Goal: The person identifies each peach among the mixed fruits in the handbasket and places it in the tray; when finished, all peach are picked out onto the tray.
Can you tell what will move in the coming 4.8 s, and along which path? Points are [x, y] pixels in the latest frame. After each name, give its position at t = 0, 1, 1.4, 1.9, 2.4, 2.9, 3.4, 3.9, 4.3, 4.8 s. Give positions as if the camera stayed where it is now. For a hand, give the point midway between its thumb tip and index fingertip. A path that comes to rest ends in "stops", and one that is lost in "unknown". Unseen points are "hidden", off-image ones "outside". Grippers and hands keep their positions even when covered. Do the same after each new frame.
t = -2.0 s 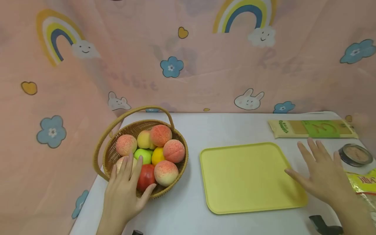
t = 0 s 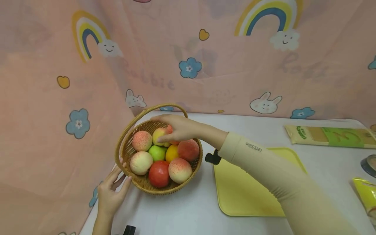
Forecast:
pink speckled peach: [142, 141] [142, 141] [142, 141] [141, 141] [141, 140] [140, 139] [133, 140] [151, 139] [187, 134] [223, 142]
right hand: [160, 129] [139, 133] [143, 133] [146, 137] [147, 137] [145, 140] [137, 141] [157, 138] [193, 133] [229, 142]

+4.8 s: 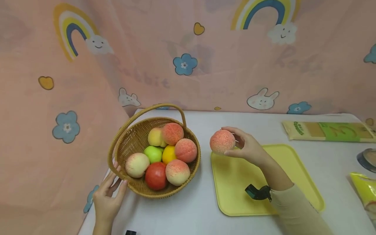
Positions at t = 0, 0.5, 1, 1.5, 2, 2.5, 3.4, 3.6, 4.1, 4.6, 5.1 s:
pink speckled peach: [223, 142] [225, 152] [227, 153] [228, 155] stops
right hand: [227, 140] [229, 150] [232, 151] [232, 153] [234, 150] [228, 140] [182, 131] [178, 131] [174, 130] [174, 130] [172, 133]

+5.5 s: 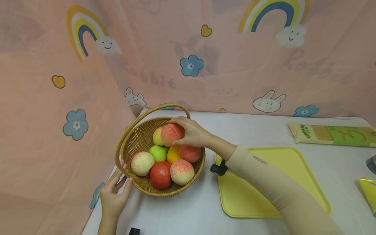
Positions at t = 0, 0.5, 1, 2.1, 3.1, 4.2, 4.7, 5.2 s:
red speckled peach: [172, 134] [184, 136] [224, 135] [259, 154] [261, 157] [265, 158] stops
right hand: [176, 133] [188, 134] [228, 135] [262, 152] [261, 156] [260, 147] [225, 146] [200, 146]

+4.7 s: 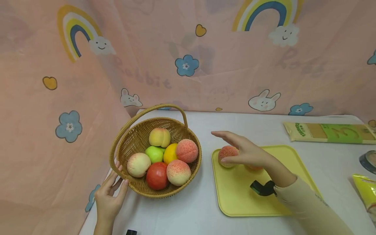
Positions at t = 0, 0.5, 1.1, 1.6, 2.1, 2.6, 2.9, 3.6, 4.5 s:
coral pink creased peach: [187, 151] [187, 151] [187, 151] [187, 150] [187, 143] [213, 136] [239, 138] [284, 148] [283, 153]
right hand: [221, 146] [196, 146] [192, 149] [190, 150] [190, 142] [217, 135] [242, 136] [286, 144] [285, 149]

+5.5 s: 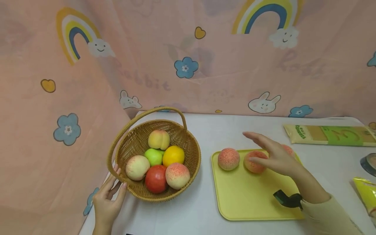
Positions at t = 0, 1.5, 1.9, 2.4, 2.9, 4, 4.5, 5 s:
right hand: [250, 146] [158, 131] [156, 131] [161, 134] [162, 136] [162, 136] [158, 135] [162, 143]

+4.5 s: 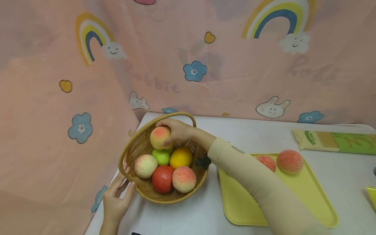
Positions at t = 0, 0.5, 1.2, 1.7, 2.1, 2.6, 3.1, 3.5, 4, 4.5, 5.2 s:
yellow peach with red blush: [161, 138] [165, 146] [213, 158] [237, 180] [239, 190] [239, 194] stops
right hand: [165, 135] [169, 143] [217, 157] [241, 177] [242, 188] [243, 191] [246, 180] [228, 160] [184, 146] [152, 149] [145, 157]

